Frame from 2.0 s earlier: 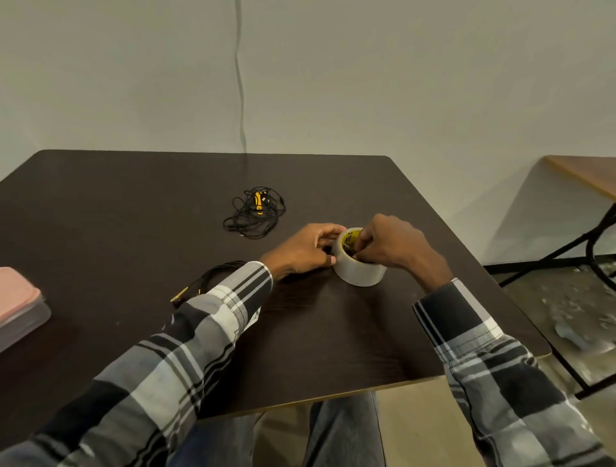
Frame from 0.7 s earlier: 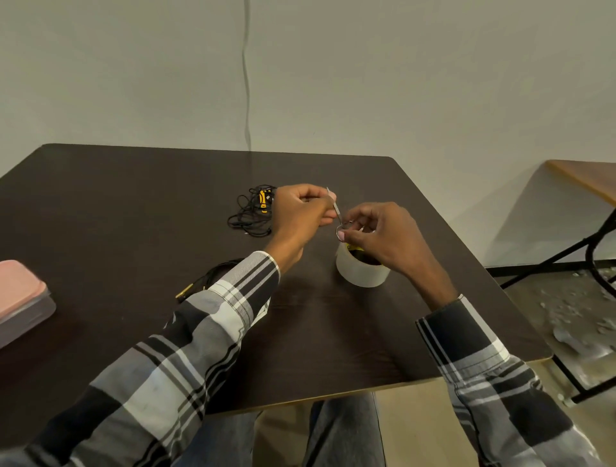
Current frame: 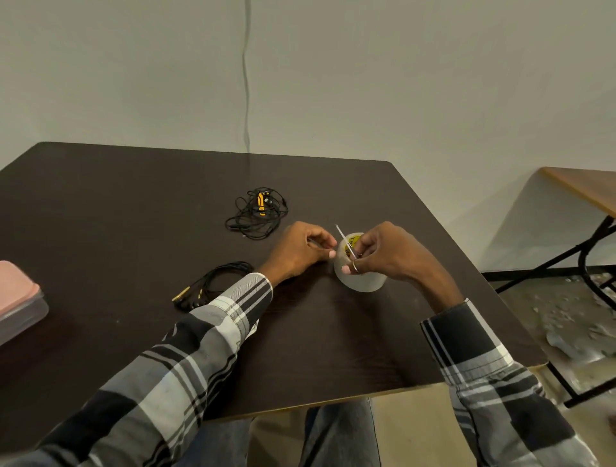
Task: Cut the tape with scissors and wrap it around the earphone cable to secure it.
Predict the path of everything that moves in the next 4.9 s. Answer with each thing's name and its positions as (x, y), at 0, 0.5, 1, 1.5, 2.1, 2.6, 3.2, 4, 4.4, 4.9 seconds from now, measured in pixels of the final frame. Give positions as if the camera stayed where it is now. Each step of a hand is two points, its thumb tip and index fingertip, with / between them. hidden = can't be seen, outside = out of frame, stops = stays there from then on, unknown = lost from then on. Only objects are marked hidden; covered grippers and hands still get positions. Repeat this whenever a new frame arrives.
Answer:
clear tape roll: (360, 266) (362, 266) (356, 258) (336, 252) (322, 252) (318, 247) (318, 254) (288, 248) stops
small metal scissors: (348, 246) (349, 247) (355, 232) (352, 224) (348, 229) (346, 228) (356, 230) (348, 222) (340, 216) (337, 213)
left hand: (333, 255)/(333, 246) (335, 266)/(344, 242) (332, 237)/(333, 229) (297, 211)/(301, 213) (300, 196)/(297, 199) (300, 180)/(299, 191) (334, 180)/(325, 175) (326, 180)/(314, 176) (321, 184)/(314, 180) (320, 186)/(314, 180)
right hand: (341, 270)/(354, 266) (344, 271)/(354, 264) (344, 252)/(352, 251) (336, 241)/(345, 247) (333, 244)/(339, 251) (328, 241)/(335, 249) (338, 250)/(345, 247) (342, 246)/(359, 227) (335, 239)/(355, 221) (337, 232)/(349, 217)

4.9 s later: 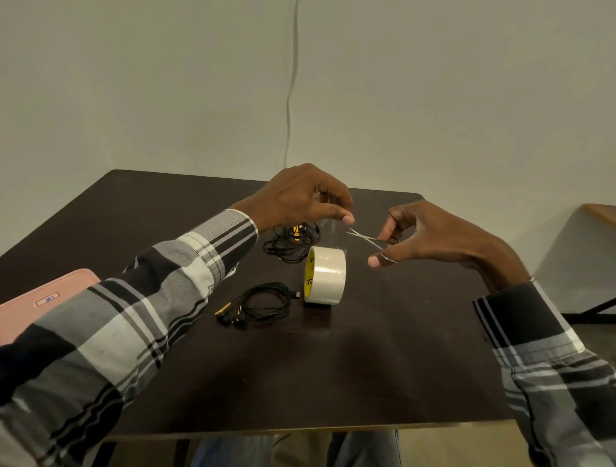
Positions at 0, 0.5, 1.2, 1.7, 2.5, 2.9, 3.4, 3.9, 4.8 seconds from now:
small metal scissors: (372, 242) (369, 239) (372, 247) (379, 246) (379, 245) (377, 245) (375, 243) (370, 241) (383, 250)
left hand: (356, 217)/(350, 211) (357, 217)/(351, 212) (356, 218)/(350, 215) (358, 218)/(352, 214) (360, 217)/(353, 213) (360, 216)/(353, 215) (361, 218)/(354, 214) (362, 220)/(356, 216) (355, 198)/(351, 197)
right hand: (372, 260)/(382, 246) (369, 258)/(381, 241) (378, 269)/(383, 247) (388, 270)/(392, 250) (383, 268)/(386, 262) (377, 264)/(382, 260) (374, 263)/(379, 259) (369, 260)/(373, 255) (384, 270)/(381, 259)

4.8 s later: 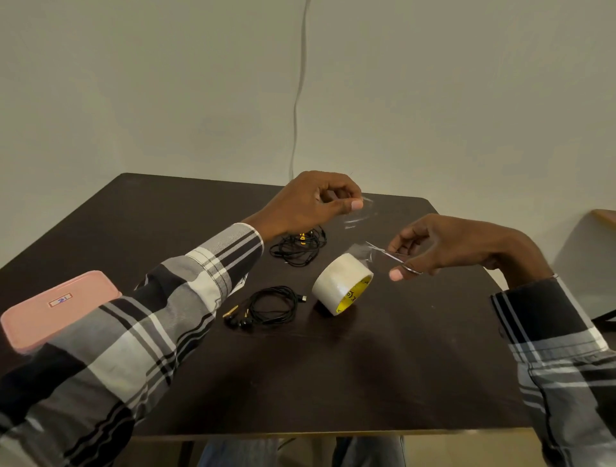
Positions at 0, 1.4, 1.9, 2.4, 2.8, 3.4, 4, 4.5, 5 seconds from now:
clear tape roll: (343, 284) (366, 268) (382, 290) stops
small metal scissors: (390, 255) (374, 269) (386, 276) (388, 278) (391, 282) stops
piece of clear tape: (357, 212) (329, 238) (333, 250) (325, 243) (326, 233) (281, 237) (273, 239) (273, 242) (278, 263)
left hand: (362, 203)/(358, 202) (368, 273)/(338, 242) (376, 279)/(342, 250) (350, 261)/(325, 238) (319, 240)/(320, 234) (284, 240)/(282, 238) (278, 248)/(266, 243) (275, 257)/(266, 248) (248, 277)/(241, 266)
right hand: (391, 275)/(387, 265) (377, 291)/(382, 285) (386, 286)/(390, 285) (384, 286)/(391, 284) (383, 245)/(392, 251) (291, 238)/(305, 226) (282, 243)/(294, 229) (266, 252)/(282, 237) (280, 262)/(294, 243)

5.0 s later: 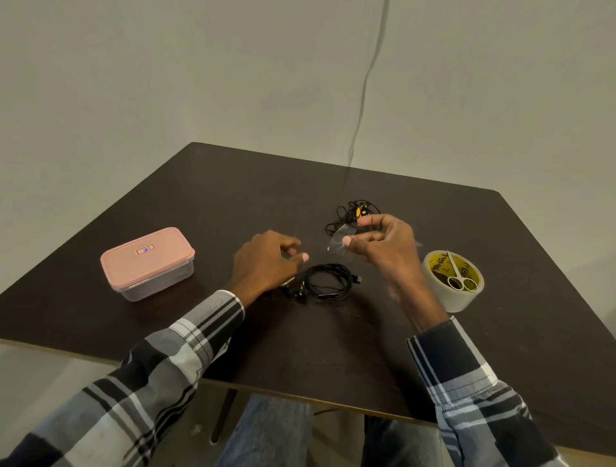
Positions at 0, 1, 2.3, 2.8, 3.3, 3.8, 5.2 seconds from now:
piece of clear tape: (340, 240) (332, 253) (335, 258) (335, 253) (338, 252) (341, 251) (340, 259)
coiled black earphones: (325, 282) (323, 282) (327, 280) (330, 278) (334, 278) stops
left hand: (308, 250)/(300, 240) (318, 261)/(323, 257) (330, 253)/(335, 254) (331, 257)/(335, 254) (334, 251)/(331, 232) (335, 255)/(341, 250) (334, 254)/(336, 253)
right hand: (342, 239)/(358, 222) (328, 262)/(340, 243) (326, 260)/(328, 257) (336, 260)/(342, 250) (343, 255)/(342, 252) (345, 255)/(346, 249) (341, 263)/(337, 259)

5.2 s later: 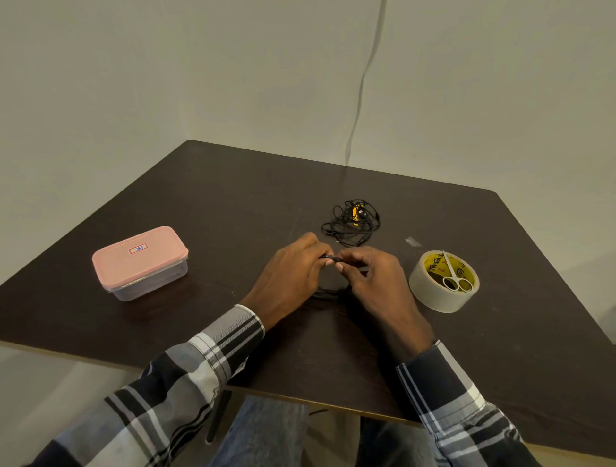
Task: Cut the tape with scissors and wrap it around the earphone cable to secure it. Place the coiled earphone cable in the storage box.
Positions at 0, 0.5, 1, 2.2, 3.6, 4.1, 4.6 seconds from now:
piece of clear tape: (335, 259) (338, 257) (333, 260) (321, 285) hidden hidden hidden
coiled black earphones: (331, 279) (332, 280) (328, 278) (306, 303) stops
pink box lid: (140, 256) (140, 256) (140, 256) (140, 256) (211, 253) (206, 222) (202, 243)
left hand: (330, 254)/(332, 253) (332, 247)/(338, 271) (328, 256)/(331, 269) (298, 247)/(295, 249) (222, 280)/(209, 229) (217, 285)/(172, 217) (212, 284)/(168, 222)
right hand: (337, 263)/(332, 259) (339, 263)/(336, 267) (336, 257)/(333, 268) (335, 238)/(337, 245) (242, 267)/(236, 236) (236, 202)/(234, 199) (225, 227)/(233, 227)

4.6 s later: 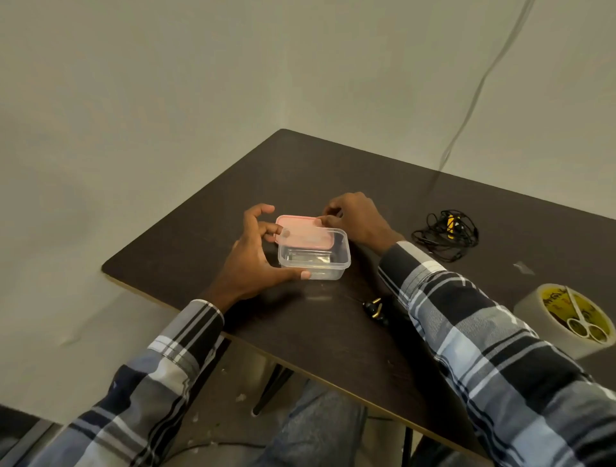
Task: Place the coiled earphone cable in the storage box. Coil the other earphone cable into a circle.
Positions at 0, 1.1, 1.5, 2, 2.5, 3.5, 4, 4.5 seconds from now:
piece of clear tape: hidden (426, 281) (414, 229) (324, 209) (322, 231) hidden hidden hidden
coiled black earphones: (377, 310) (425, 304) (417, 257) (324, 235) (321, 251) stops
left hand: (311, 274)/(277, 207) (404, 296)/(394, 299) (387, 243)/(383, 244) (302, 222)/(302, 226) (306, 233)/(300, 230) (321, 215)/(307, 216) (434, 259)/(424, 259) (436, 249)/(438, 228)
right hand: (319, 218)/(324, 220) (443, 292)/(440, 284) (436, 245)/(437, 236) (346, 224)/(350, 222) (338, 241)/(339, 236) (354, 224)/(352, 225) (451, 260)/(453, 254) (450, 254)/(450, 257)

